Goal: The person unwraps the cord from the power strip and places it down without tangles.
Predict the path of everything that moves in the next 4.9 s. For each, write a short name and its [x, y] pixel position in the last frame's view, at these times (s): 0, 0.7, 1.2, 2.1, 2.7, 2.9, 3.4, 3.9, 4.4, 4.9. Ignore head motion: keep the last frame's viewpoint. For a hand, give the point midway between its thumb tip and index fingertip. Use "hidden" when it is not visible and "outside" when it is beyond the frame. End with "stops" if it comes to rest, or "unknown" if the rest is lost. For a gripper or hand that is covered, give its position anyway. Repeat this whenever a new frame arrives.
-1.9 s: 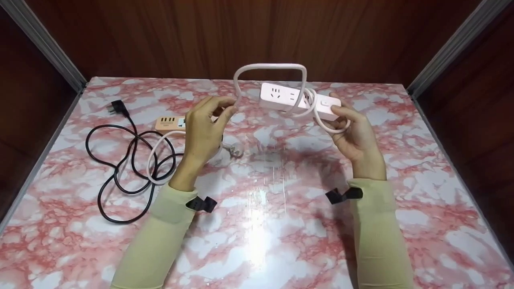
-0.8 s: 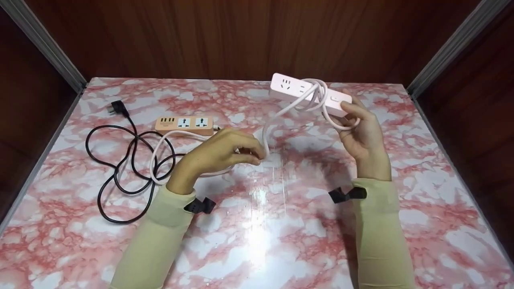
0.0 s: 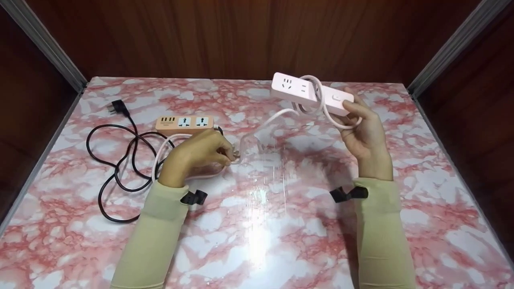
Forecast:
left hand: [234, 162] [224, 150] [229, 129] [221, 142] [230, 135] [231, 126] [252, 98] [265, 102] [267, 99] [260, 81]

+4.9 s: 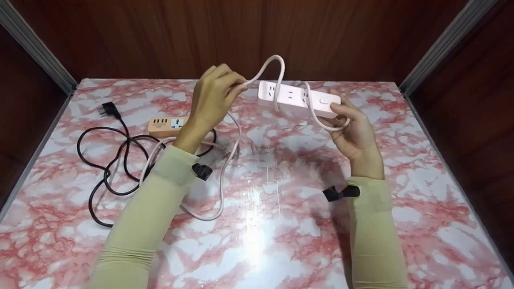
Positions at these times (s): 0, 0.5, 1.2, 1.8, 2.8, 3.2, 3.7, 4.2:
left hand: [251, 82] [254, 78] [249, 118] [232, 159] [236, 145] [248, 122] [271, 129] [270, 133]

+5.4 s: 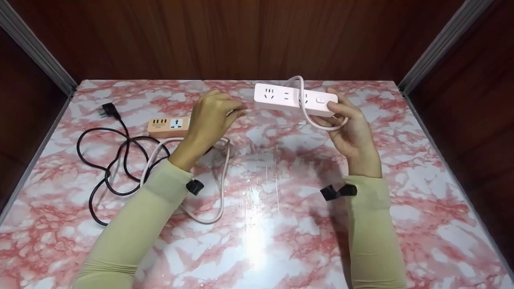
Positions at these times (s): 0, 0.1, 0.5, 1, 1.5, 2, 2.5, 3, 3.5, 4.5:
pink power strip with cord: [296, 99] [295, 99] [294, 101] [292, 104] [295, 106] [298, 106] [299, 106] [298, 109] [297, 112] [285, 118]
left hand: [251, 109] [249, 104] [246, 88] [248, 72] [259, 78] [262, 107] [260, 136] [271, 170] [277, 184] [281, 182]
right hand: [331, 94] [330, 95] [328, 95] [327, 97] [327, 101] [329, 101] [331, 100] [329, 101] [325, 104] [311, 108]

